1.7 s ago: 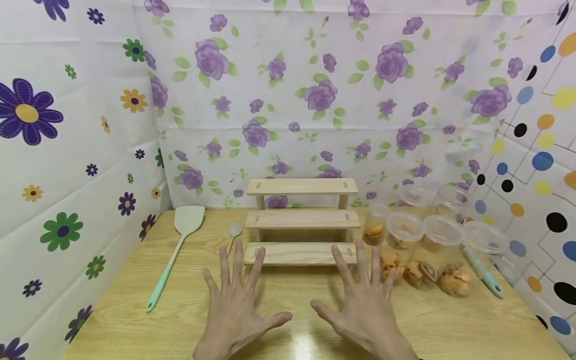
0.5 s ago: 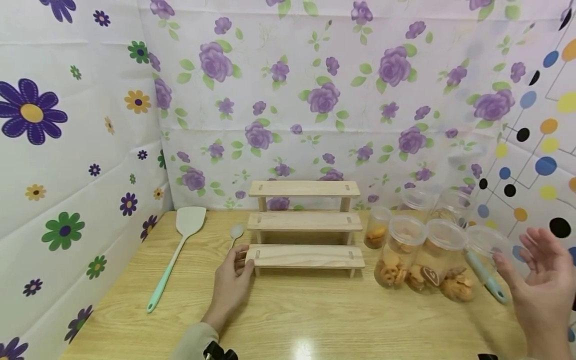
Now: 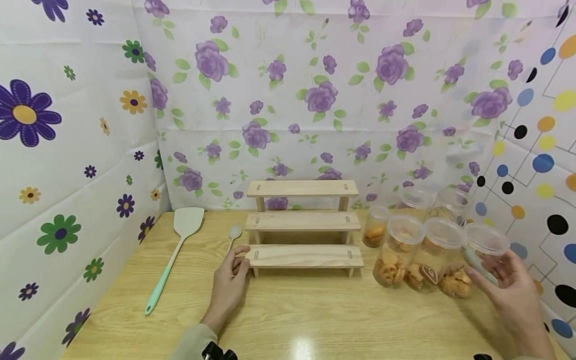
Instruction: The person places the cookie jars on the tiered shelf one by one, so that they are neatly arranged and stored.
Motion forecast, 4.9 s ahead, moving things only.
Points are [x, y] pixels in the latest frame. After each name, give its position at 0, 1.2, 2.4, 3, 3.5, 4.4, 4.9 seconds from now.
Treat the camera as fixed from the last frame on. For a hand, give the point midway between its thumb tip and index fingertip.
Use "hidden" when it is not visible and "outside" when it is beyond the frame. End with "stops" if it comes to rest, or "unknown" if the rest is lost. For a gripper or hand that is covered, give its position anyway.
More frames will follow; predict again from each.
tall clear jar of golden cookies: [472, 261] [495, 244] [427, 149] [347, 149] [304, 147] [266, 154] [262, 159]
right hand: [467, 254] [481, 244] [413, 150] [340, 147] [300, 149] [264, 154] [261, 159]

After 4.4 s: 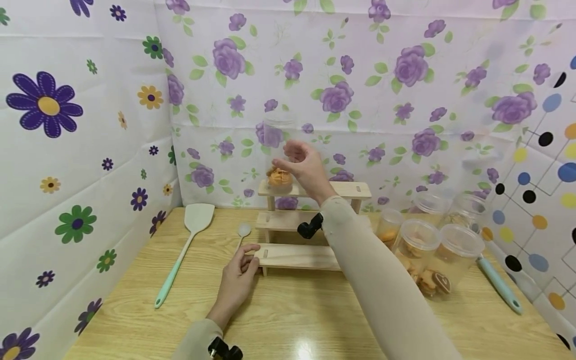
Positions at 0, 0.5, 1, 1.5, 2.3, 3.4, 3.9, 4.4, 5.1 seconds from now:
tall clear jar with chocolate swirl cookies: [449, 261] [449, 261] [449, 261] [449, 261] [449, 261] [449, 261] [453, 263] [453, 263] [469, 249]
right hand: [277, 153] [274, 158] [282, 154] [304, 151] [437, 181] [446, 257] [438, 268] [435, 271] [450, 262]

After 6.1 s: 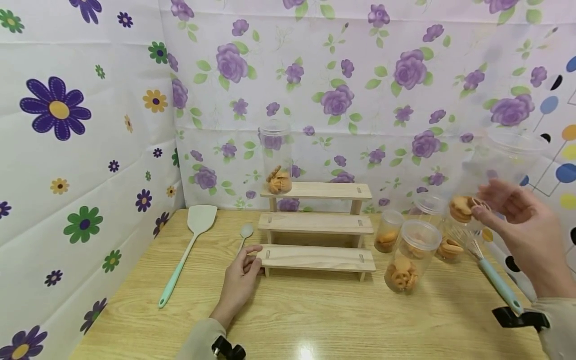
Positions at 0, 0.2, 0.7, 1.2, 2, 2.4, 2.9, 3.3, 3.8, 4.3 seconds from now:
tall clear jar with chocolate swirl cookies: [491, 177] [478, 167] [443, 153] [400, 147] [332, 152] [322, 154] [313, 158] stops
right hand: [471, 197] [458, 186] [428, 170] [389, 162] [328, 164] [317, 165] [310, 168] [319, 166] [370, 177] [443, 219]

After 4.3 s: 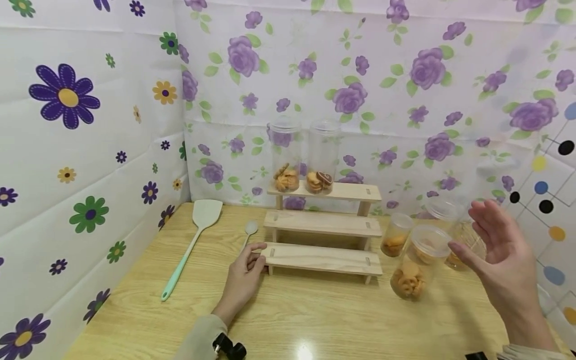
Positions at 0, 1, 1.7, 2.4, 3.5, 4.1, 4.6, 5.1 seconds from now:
tall clear jar of pretzel-shaped cookies: [419, 262] [419, 262] [428, 261] [426, 261] [432, 230] [419, 193] [387, 168] [367, 161]
right hand: [458, 225] [420, 265] [411, 269] [412, 270] [417, 247] [403, 208] [379, 178] [361, 169]

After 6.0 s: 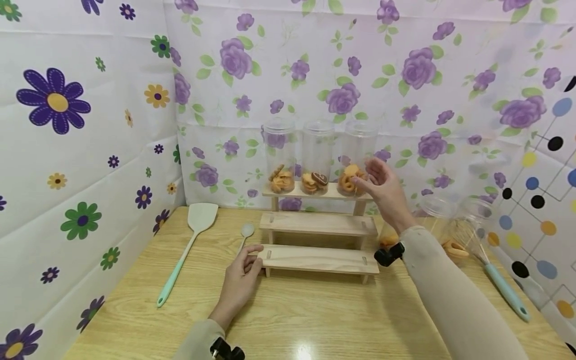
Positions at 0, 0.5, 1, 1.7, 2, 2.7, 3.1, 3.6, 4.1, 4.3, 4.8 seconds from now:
medium clear jar of oblong biscuits: [466, 229] [466, 229] [466, 229] [466, 229] [466, 229] [466, 229] [466, 229] [471, 230] [470, 231] [475, 229] [518, 207]
right hand: [356, 169] [381, 183] [405, 192] [448, 198] [487, 202] [475, 229] [459, 238] [450, 241] [453, 240] [457, 238] [484, 220]

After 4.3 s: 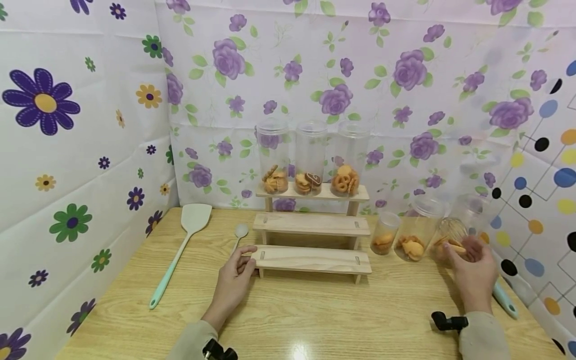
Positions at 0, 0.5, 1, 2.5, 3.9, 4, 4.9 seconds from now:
medium clear jar of oblong biscuits: [461, 229] [497, 208] [487, 184] [303, 198] [268, 193] stops
right hand: [448, 237] [474, 220] [464, 203] [299, 209] [266, 206] [267, 206] [329, 204]

